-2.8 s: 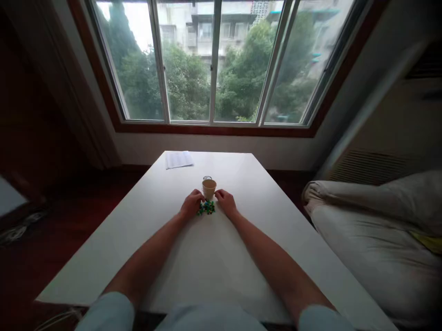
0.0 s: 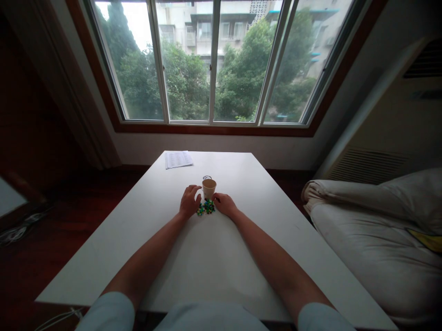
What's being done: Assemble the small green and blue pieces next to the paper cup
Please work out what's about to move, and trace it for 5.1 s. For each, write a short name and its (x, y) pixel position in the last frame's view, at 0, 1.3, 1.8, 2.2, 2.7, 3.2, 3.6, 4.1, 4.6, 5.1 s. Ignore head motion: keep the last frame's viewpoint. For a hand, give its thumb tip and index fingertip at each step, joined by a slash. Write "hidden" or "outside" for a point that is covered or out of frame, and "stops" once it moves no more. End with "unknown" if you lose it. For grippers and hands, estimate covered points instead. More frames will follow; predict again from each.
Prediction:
left hand: (199, 195)/(202, 188) (200, 197)/(203, 198) (203, 202)/(206, 201) stops
right hand: (216, 201)/(212, 201) (217, 200)/(215, 200) (221, 194)/(221, 194) (223, 191)/(220, 190) (216, 193)/(213, 184) (215, 194)/(211, 187) (212, 197)/(211, 199) (212, 203)/(209, 202) stops

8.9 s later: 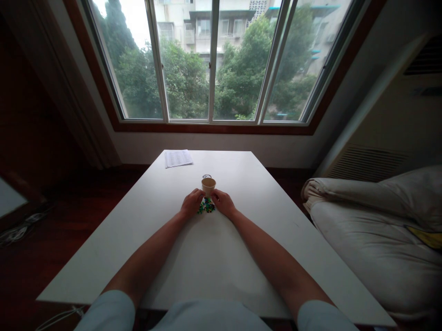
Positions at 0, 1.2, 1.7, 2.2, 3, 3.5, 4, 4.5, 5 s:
left hand: (203, 196)/(206, 197) (200, 193)/(202, 182) (204, 198)/(207, 183) (203, 198)/(207, 184) (203, 198)/(207, 184) (201, 196)/(203, 185) (201, 196)/(204, 187) (201, 197)/(204, 191) (203, 200)/(205, 200)
right hand: (214, 196)/(212, 198) (216, 195)/(213, 196) (215, 195)/(212, 196) (215, 196)/(212, 197) (212, 199)/(210, 199) (209, 206)/(207, 202) (210, 202)/(209, 203) (211, 198)/(210, 199) (214, 195)/(212, 195)

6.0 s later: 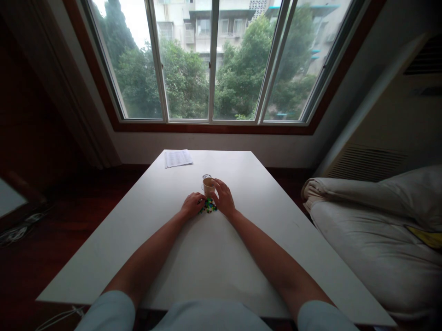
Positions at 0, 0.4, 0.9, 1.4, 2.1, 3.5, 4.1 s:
right hand: (213, 192)/(212, 181) (223, 191)/(218, 191) (215, 201)/(214, 200) (218, 198)/(218, 197) (221, 195)/(219, 194) (211, 195)/(209, 184) (215, 193)/(213, 183)

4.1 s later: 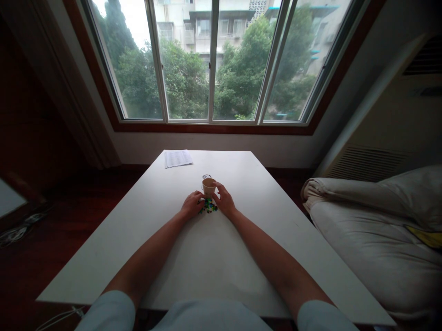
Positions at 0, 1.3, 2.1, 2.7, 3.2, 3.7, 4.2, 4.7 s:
left hand: (203, 201)/(207, 199) (204, 199)/(204, 187) (200, 201)/(202, 199) (198, 205)/(197, 198) (200, 206)/(200, 202) (200, 202)/(201, 203) (195, 192)/(199, 191) (192, 190)/(194, 188)

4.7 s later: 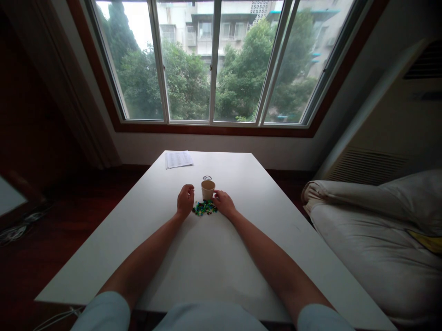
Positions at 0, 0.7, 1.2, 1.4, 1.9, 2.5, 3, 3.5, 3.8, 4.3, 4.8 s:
left hand: (192, 191)/(194, 189) (194, 193)/(199, 194) (194, 193)/(199, 193) (196, 193)/(199, 192) (206, 197)/(211, 187) (204, 200)/(210, 187) (202, 197)/(205, 187) (196, 196)/(199, 192) (197, 196)/(200, 194) stops
right hand: (214, 199)/(213, 192) (214, 199)/(213, 192) (213, 198)/(212, 193) (214, 199)/(212, 193) (213, 198)/(212, 193) (214, 198)/(212, 193) (211, 201)/(211, 203) (207, 211)/(205, 203) (208, 208)/(205, 204) (211, 206)/(209, 204) (211, 205)/(208, 204)

